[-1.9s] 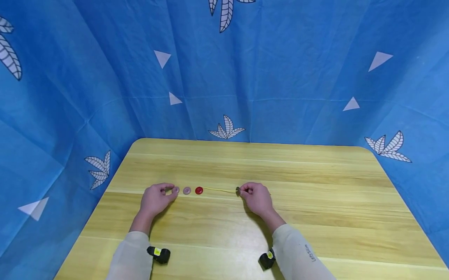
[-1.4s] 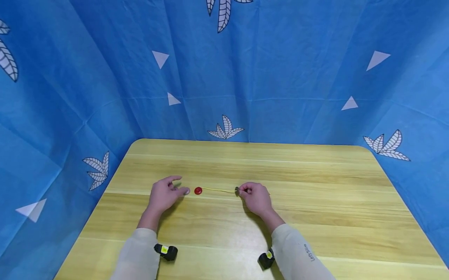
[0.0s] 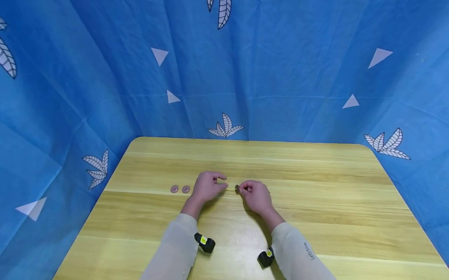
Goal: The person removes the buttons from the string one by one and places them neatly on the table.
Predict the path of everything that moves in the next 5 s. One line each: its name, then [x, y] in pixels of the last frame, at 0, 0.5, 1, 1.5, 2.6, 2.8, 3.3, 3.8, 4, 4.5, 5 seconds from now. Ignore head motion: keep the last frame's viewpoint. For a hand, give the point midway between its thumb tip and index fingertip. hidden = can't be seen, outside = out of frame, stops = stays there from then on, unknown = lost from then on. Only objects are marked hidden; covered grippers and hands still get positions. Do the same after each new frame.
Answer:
gray-brown button: [237, 189] [237, 189] [237, 189] [235, 188] [233, 187] [233, 188] [232, 187] [224, 187] [225, 188] [224, 189] [220, 186]
left hand: [229, 181] [233, 188] [232, 188] [229, 185] [236, 186] [238, 187] [236, 188] [229, 188] [228, 188] [229, 188] [224, 186]

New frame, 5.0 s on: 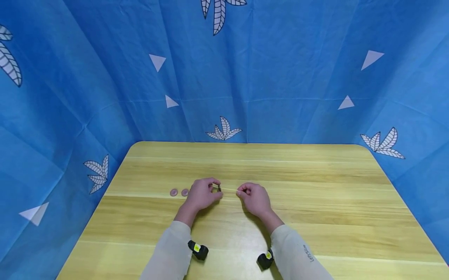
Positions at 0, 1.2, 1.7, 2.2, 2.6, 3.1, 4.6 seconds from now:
yellow string: [226, 190] [217, 186] [218, 190] stops
gray-brown button: [219, 188] [195, 183] [189, 187] [188, 196] [190, 202] [194, 203] hidden
left hand: [223, 188] [200, 182] [194, 187] [193, 195] [195, 203] [199, 203] [216, 186]

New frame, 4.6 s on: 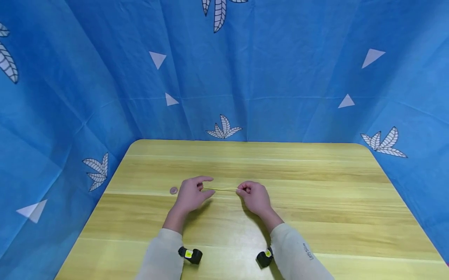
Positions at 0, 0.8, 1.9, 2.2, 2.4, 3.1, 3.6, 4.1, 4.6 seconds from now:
yellow string: [221, 189] [231, 187] [235, 188] stops
left hand: [216, 184] [236, 186] [238, 188] [237, 188] [237, 188] [234, 186] [238, 188] [243, 188] [244, 191]
right hand: [238, 190] [238, 190] [246, 190] stops

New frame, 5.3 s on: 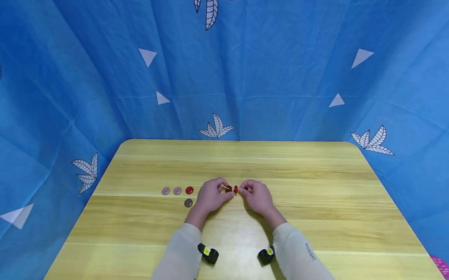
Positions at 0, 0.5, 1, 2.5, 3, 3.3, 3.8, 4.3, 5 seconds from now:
yellow string: [225, 187] [221, 187] [226, 188] [215, 188] [212, 188] [212, 188] [211, 189] [211, 192] hidden
dark maroon button: [229, 189] [225, 188] [220, 186] [198, 186] [191, 187] [188, 187] [182, 189] [177, 195] [176, 201]
left hand: [233, 189] [229, 189] [224, 186] [202, 186] [196, 187] [192, 188] [187, 190] [181, 195] [180, 201]

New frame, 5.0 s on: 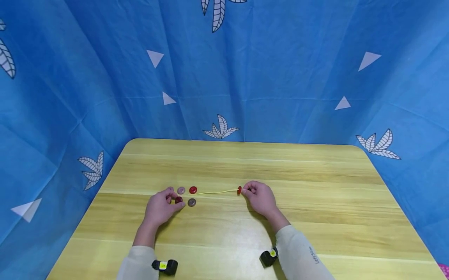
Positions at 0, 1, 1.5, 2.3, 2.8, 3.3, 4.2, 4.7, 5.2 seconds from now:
yellow string: hidden [215, 192] [215, 193] [217, 192] [222, 192] [232, 191] [235, 189] stops
left hand: [183, 201] [185, 201] [185, 200] [198, 188] [214, 184] [230, 185] [238, 191] [237, 187] [243, 189]

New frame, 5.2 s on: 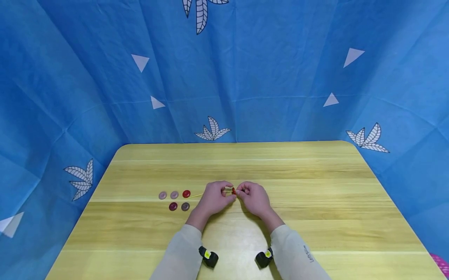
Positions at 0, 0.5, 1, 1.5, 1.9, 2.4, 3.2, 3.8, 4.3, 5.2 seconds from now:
yellow string: [227, 189] [225, 190] [227, 191] [225, 192] [224, 191] [222, 191] [218, 191] [214, 190] [211, 191] [209, 191]
bright red button: [233, 191] [230, 191] [223, 190] [219, 189] [216, 189] [211, 189] [203, 190] [196, 189] [190, 188] [178, 190]
left hand: [236, 190] [234, 191] [227, 191] [224, 190] [220, 189] [215, 189] [207, 190] [200, 190] [194, 190] [183, 191]

